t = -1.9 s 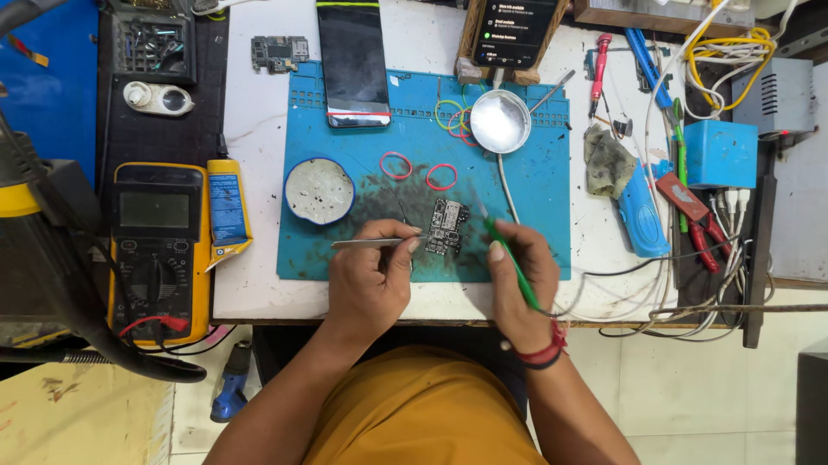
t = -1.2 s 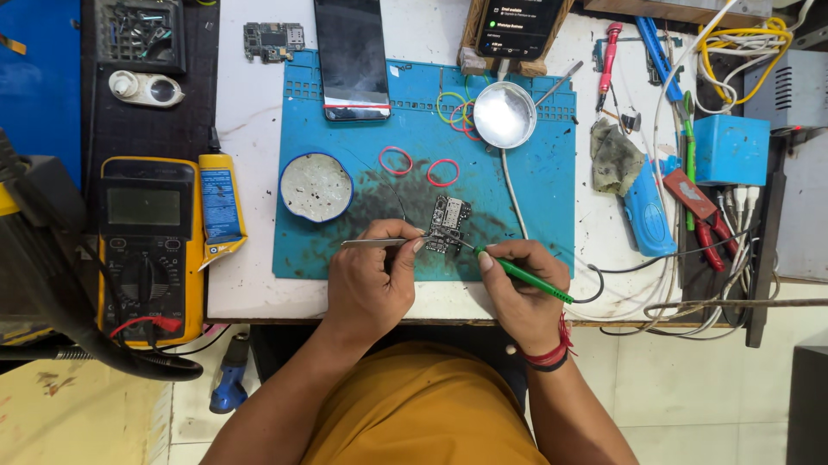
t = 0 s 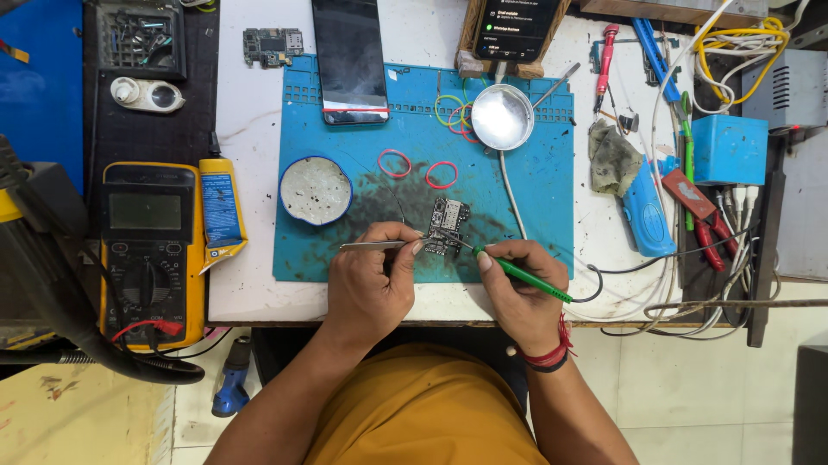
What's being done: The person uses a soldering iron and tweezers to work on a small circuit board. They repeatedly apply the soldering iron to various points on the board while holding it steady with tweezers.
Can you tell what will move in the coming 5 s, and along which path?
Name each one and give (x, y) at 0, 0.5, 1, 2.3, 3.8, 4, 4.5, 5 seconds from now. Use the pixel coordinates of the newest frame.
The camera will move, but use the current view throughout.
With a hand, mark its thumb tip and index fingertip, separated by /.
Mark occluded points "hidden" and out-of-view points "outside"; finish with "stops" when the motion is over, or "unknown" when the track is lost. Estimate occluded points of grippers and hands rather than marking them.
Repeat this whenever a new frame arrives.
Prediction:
green soldering iron: (515, 271) (512, 275) (515, 283) (509, 289) stops
metal tweezers: (383, 244) (381, 249) (381, 257) (374, 263) stops
left hand: (415, 241)/(412, 237) (415, 247)/(411, 245) (413, 254)/(409, 252) (407, 259)/(403, 257) (406, 267)/(402, 263) stops
right hand: (486, 257)/(490, 250) (485, 262)/(490, 255) (486, 268)/(491, 263) (481, 278)/(485, 273) stops

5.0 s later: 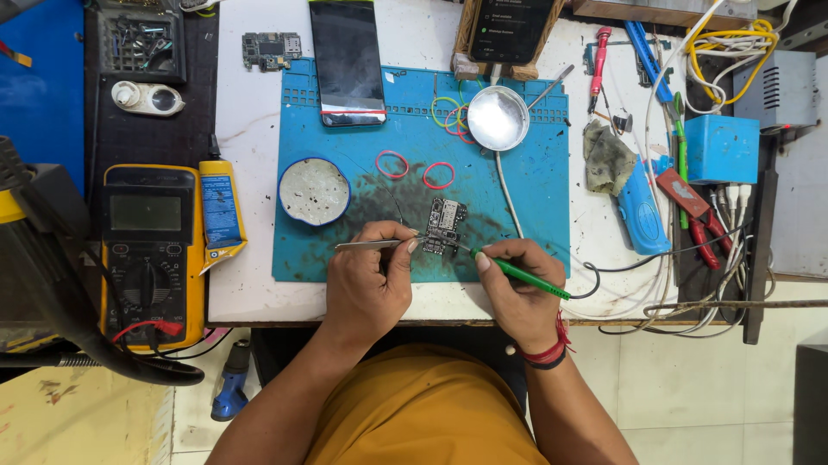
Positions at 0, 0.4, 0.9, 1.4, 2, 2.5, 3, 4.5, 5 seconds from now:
green soldering iron: (511, 269) (511, 268) (515, 270) (528, 272) (478, 78) (491, 108) (470, 230) (515, 266) (516, 259)
metal tweezers: (379, 243) (379, 242) (379, 241) (379, 243) (374, 247) (364, 246) (354, 249) (367, 233) (372, 232)
left hand: (411, 240)/(407, 238) (410, 239)/(406, 235) (411, 238)/(407, 236) (412, 241)/(408, 237) (405, 244)/(403, 244) (396, 242)/(394, 240) (393, 243)/(387, 230) (403, 230)/(397, 224) (406, 227)/(402, 223)
right hand: (485, 258)/(488, 253) (484, 256)/(488, 251) (487, 256)/(490, 253) (500, 256)/(501, 247) (437, 101)/(474, 29) (447, 129)/(474, 66) (438, 259)/(457, 195) (500, 257)/(500, 240) (488, 248)/(493, 238)

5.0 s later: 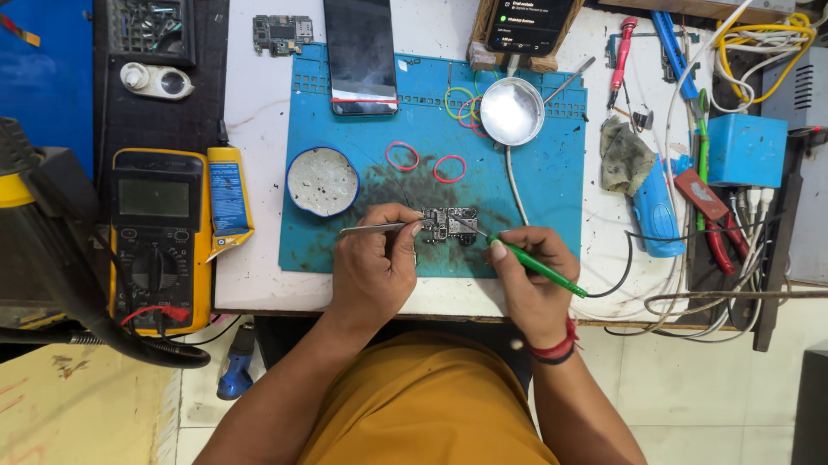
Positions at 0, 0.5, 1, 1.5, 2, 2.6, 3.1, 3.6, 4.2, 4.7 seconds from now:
green soldering iron: (527, 260) (520, 259) (518, 257) (515, 259) (514, 258) (538, 252) (499, 46) (512, 154) (515, 258) (508, 264)
right hand: (499, 247)/(504, 237) (493, 244)/(499, 239) (491, 244)/(495, 237) (488, 244)/(491, 239) (488, 244)/(491, 239) (506, 221)/(501, 203) (471, 61)/outside (491, 164)/(514, 103) (496, 247)/(498, 237) (485, 251)/(493, 244)

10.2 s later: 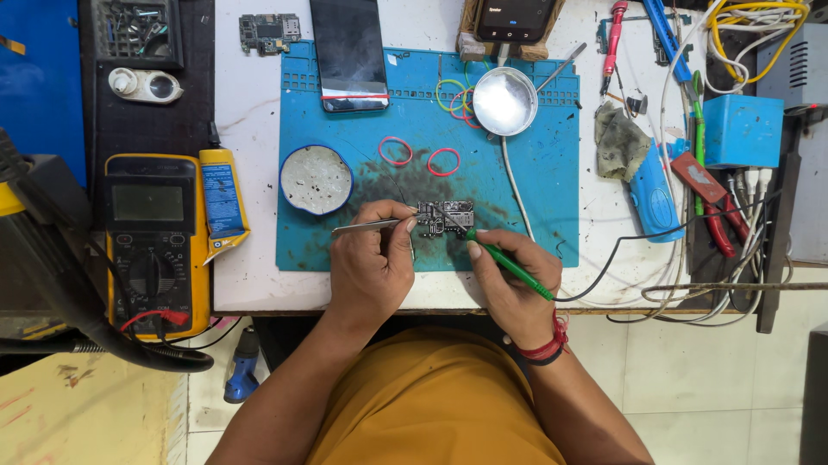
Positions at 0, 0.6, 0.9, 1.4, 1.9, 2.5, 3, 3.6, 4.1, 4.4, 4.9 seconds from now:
green soldering iron: (499, 257) (499, 257) (499, 257) (531, 253) (601, 19) (485, 226) (515, 244) (502, 263) stops
metal tweezers: (375, 225) (375, 224) (375, 224) (376, 223) (373, 228) (347, 236) (377, 222) (388, 218) stops
left hand: (411, 220)/(405, 213) (410, 218)/(404, 212) (411, 218)/(405, 212) (411, 216)/(405, 212) (407, 224)/(401, 220) (385, 230)/(378, 216) (413, 220)/(408, 210) (422, 212)/(420, 206) stops
right hand: (476, 247)/(482, 235) (476, 247)/(481, 234) (475, 247)/(479, 234) (500, 229)/(499, 213) (525, 30)/outside (452, 249)/(469, 196) (499, 259)/(520, 216) (483, 248)/(491, 243) stops

